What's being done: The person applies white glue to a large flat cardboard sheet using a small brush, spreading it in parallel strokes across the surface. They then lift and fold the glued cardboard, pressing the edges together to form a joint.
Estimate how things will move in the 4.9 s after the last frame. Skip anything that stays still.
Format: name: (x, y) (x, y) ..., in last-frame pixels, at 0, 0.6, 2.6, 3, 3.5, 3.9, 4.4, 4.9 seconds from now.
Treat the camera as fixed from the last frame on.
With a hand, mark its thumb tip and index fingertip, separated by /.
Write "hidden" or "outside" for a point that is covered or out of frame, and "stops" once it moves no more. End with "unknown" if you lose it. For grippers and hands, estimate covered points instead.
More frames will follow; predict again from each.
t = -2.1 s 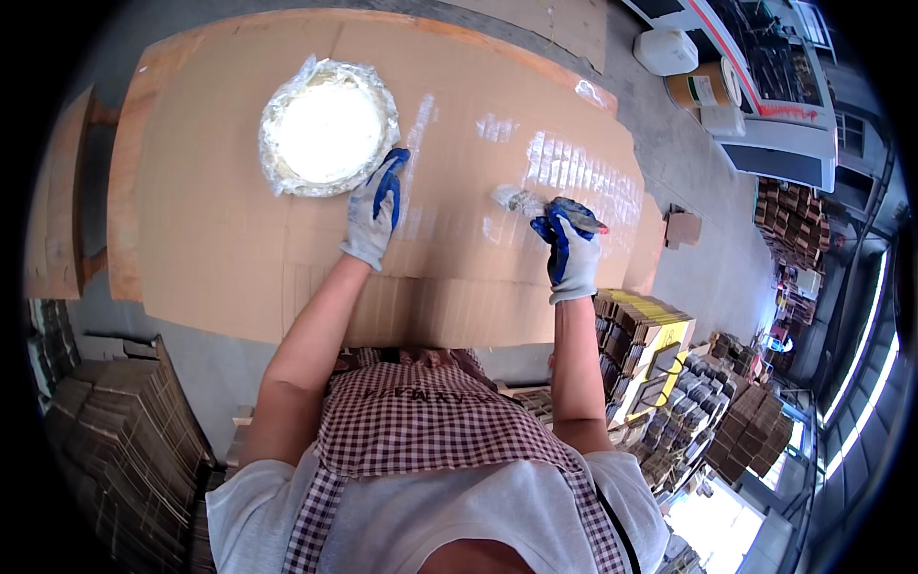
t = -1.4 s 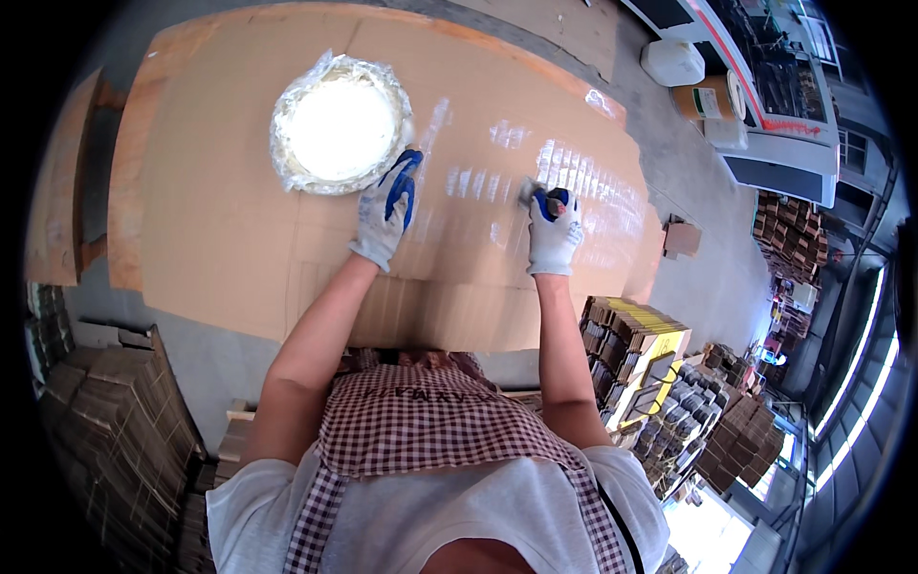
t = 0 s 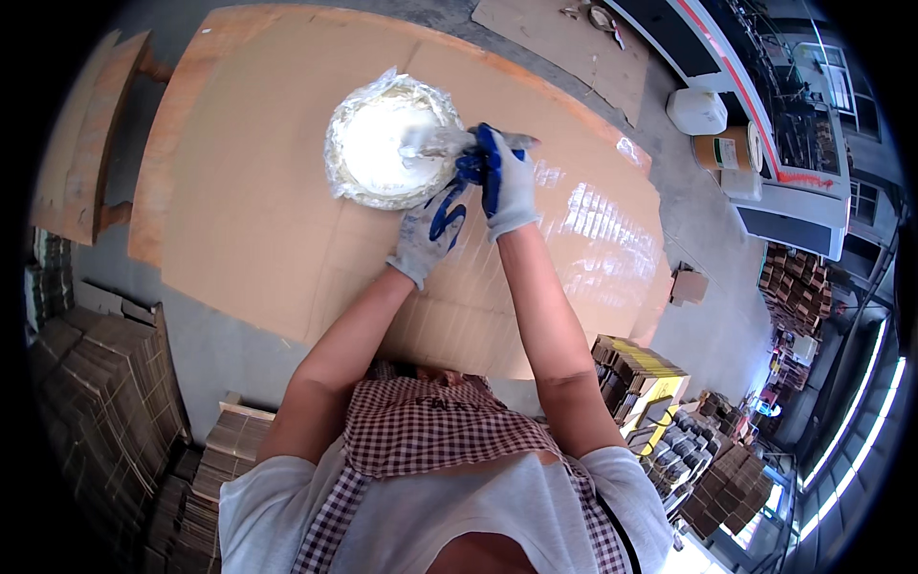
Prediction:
small glue brush with red-tipped handle: (462, 141) (560, 192) (520, 135) (571, 170) (593, 190) (609, 192) (583, 214) (532, 255)
right hand: (485, 131)/(475, 133) (553, 193)/(569, 191) (513, 144)/(523, 130) (556, 170)/(569, 161) (582, 183)/(598, 184) (593, 186)/(609, 186) (562, 216)/(578, 208) (522, 263)/(543, 242)

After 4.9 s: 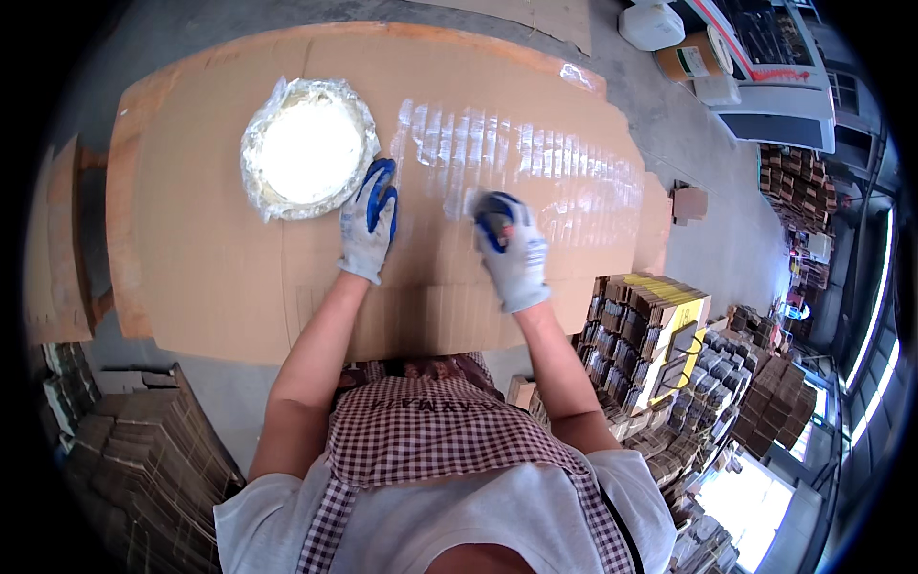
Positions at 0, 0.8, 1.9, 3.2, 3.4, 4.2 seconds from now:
small glue brush with red-tipped handle: (488, 215) (456, 165) (455, 256) (545, 230) (501, 224) (493, 201)
right hand: (479, 226)/(495, 198) (442, 179)/(450, 157) (444, 265)/(458, 238) (528, 227)/(540, 216) (497, 245)/(509, 214) (499, 214)/(502, 183)

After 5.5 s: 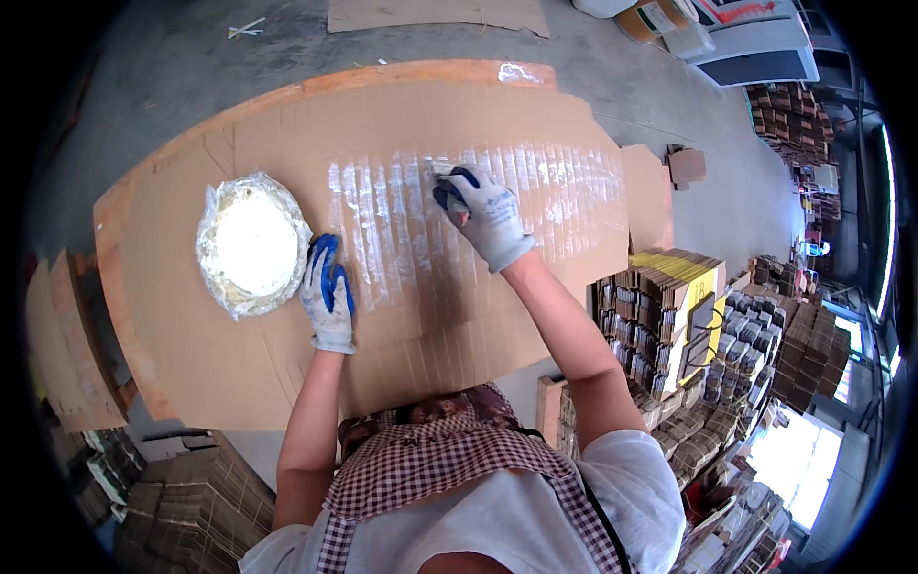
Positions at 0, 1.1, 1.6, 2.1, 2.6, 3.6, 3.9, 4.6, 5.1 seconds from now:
small glue brush with red-tipped handle: (449, 194) (456, 178) (463, 150) (481, 139) (429, 167) (381, 142) (373, 150) (362, 199) (372, 237)
left hand: (339, 269)/(332, 243) (346, 268)/(336, 242) (351, 269)/(346, 241) (355, 270)/(347, 241) (359, 272)/(347, 243) (361, 269)/(350, 239) (360, 267)/(348, 239) (351, 269)/(341, 239) (350, 268)/(342, 239)
right hand: (465, 190)/(457, 170) (442, 189)/(450, 167) (445, 158)/(466, 144) (473, 142)/(496, 133) (411, 186)/(429, 162) (362, 155)/(392, 143) (352, 166)/(377, 148) (357, 212)/(373, 184) (368, 251)/(382, 219)

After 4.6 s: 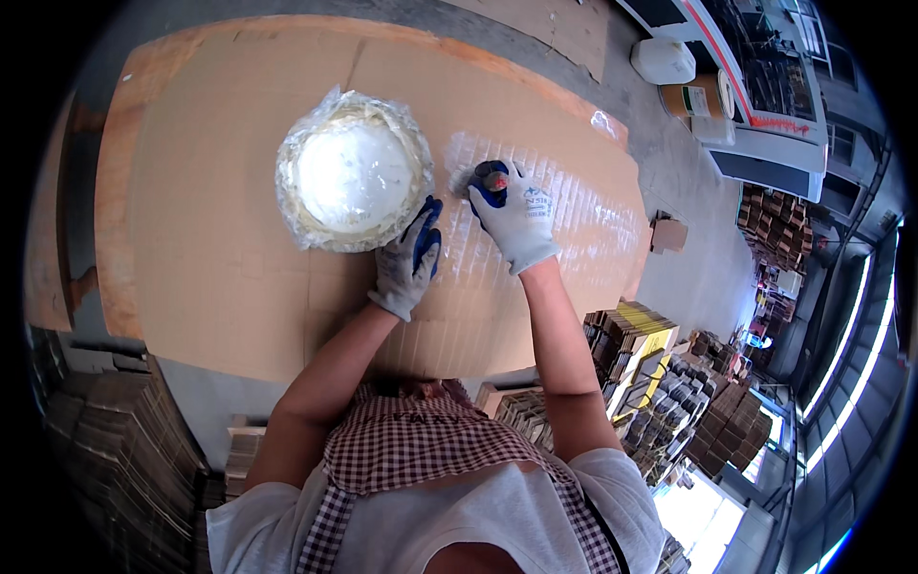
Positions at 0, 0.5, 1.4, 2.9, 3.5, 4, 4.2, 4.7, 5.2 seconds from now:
small glue brush with red-tipped handle: (479, 179) (474, 217) (483, 225) (536, 170) (501, 137) (509, 144) (521, 213) (477, 293) (472, 302)
right hand: (474, 189)/(491, 171) (468, 229)/(486, 205) (475, 240)/(493, 220) (524, 176)/(541, 163) (490, 142)/(512, 142) (497, 147)/(518, 150) (503, 216)/(518, 217) (472, 300)/(493, 289) (453, 310)/(479, 292)

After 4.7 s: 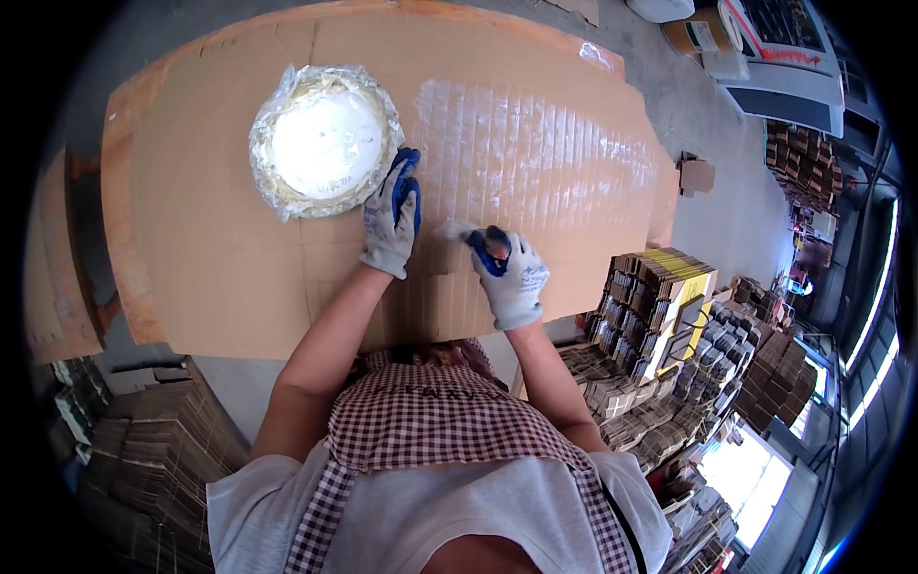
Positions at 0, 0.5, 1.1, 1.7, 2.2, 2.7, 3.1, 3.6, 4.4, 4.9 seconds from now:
small glue brush with red-tipped handle: (476, 240) (472, 250) (453, 246) (523, 235) (549, 215) (565, 200) (588, 183) (553, 208) (617, 160) (577, 141)
left hand: (414, 183)/(411, 154) (402, 187)/(403, 158) (402, 186)/(405, 158) (404, 187)/(402, 159) (402, 184)/(403, 158) (402, 183)/(401, 158) (400, 184)/(400, 160) (399, 185)/(395, 159) stops
right hand: (472, 249)/(493, 234) (453, 261)/(477, 238) (441, 258)/(457, 234) (505, 243)/(529, 227) (525, 220)/(549, 203) (555, 199)/(572, 188) (573, 188)/(587, 176) (556, 228)/(562, 206) (615, 168)/(618, 149) (572, 162)/(573, 138)

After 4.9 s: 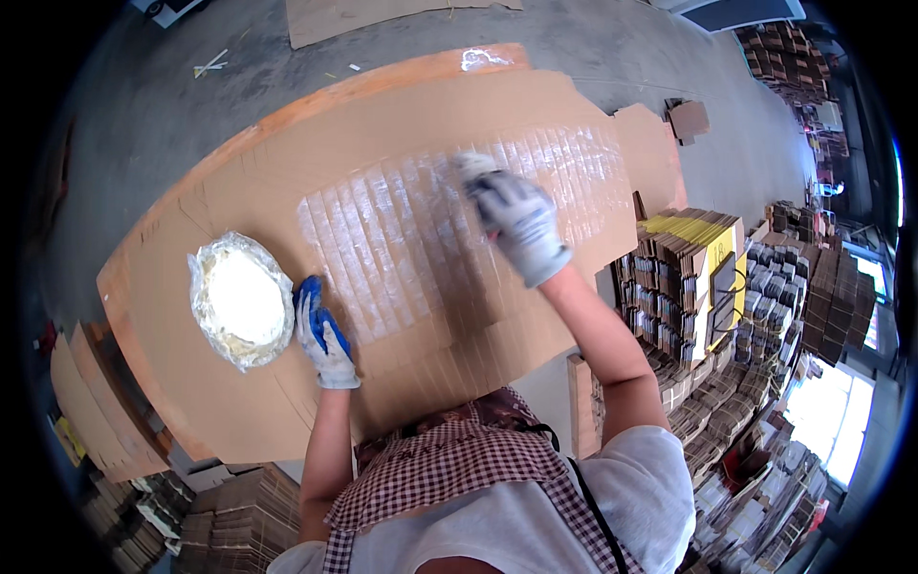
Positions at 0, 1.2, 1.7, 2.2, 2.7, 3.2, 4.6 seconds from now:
small glue brush with red-tipped handle: (482, 184) (469, 154) (461, 184) (519, 250) (486, 302) (622, 287) (565, 239)
left hand: (323, 312)/(316, 285) (329, 312)/(322, 283) (332, 308)/(326, 279) (330, 311)/(323, 280) (331, 305)/(326, 278) (354, 319)/(346, 288) (550, 338)/(545, 301)
right hand: (489, 209)/(474, 184) (454, 159)/(473, 149) (453, 198)/(462, 175) (506, 256)/(523, 242) (479, 306)/(500, 289) (627, 293)/(636, 278) (559, 243)/(567, 235)

